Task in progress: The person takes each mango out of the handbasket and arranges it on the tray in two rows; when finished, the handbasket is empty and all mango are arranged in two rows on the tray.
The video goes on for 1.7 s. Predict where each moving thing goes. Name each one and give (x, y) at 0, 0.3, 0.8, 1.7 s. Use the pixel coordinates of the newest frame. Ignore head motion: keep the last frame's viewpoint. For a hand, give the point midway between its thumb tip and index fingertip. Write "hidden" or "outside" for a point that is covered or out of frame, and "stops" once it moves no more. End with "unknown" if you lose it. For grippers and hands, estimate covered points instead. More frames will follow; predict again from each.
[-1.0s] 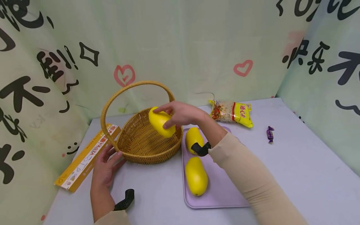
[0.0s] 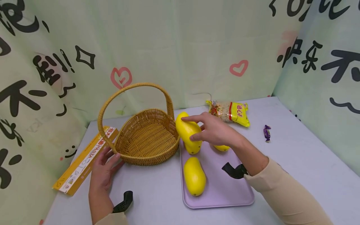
yellow mango: (188, 130) (200, 138) (214, 153) (224, 171)
right hand: (192, 128) (203, 136) (216, 151) (226, 168)

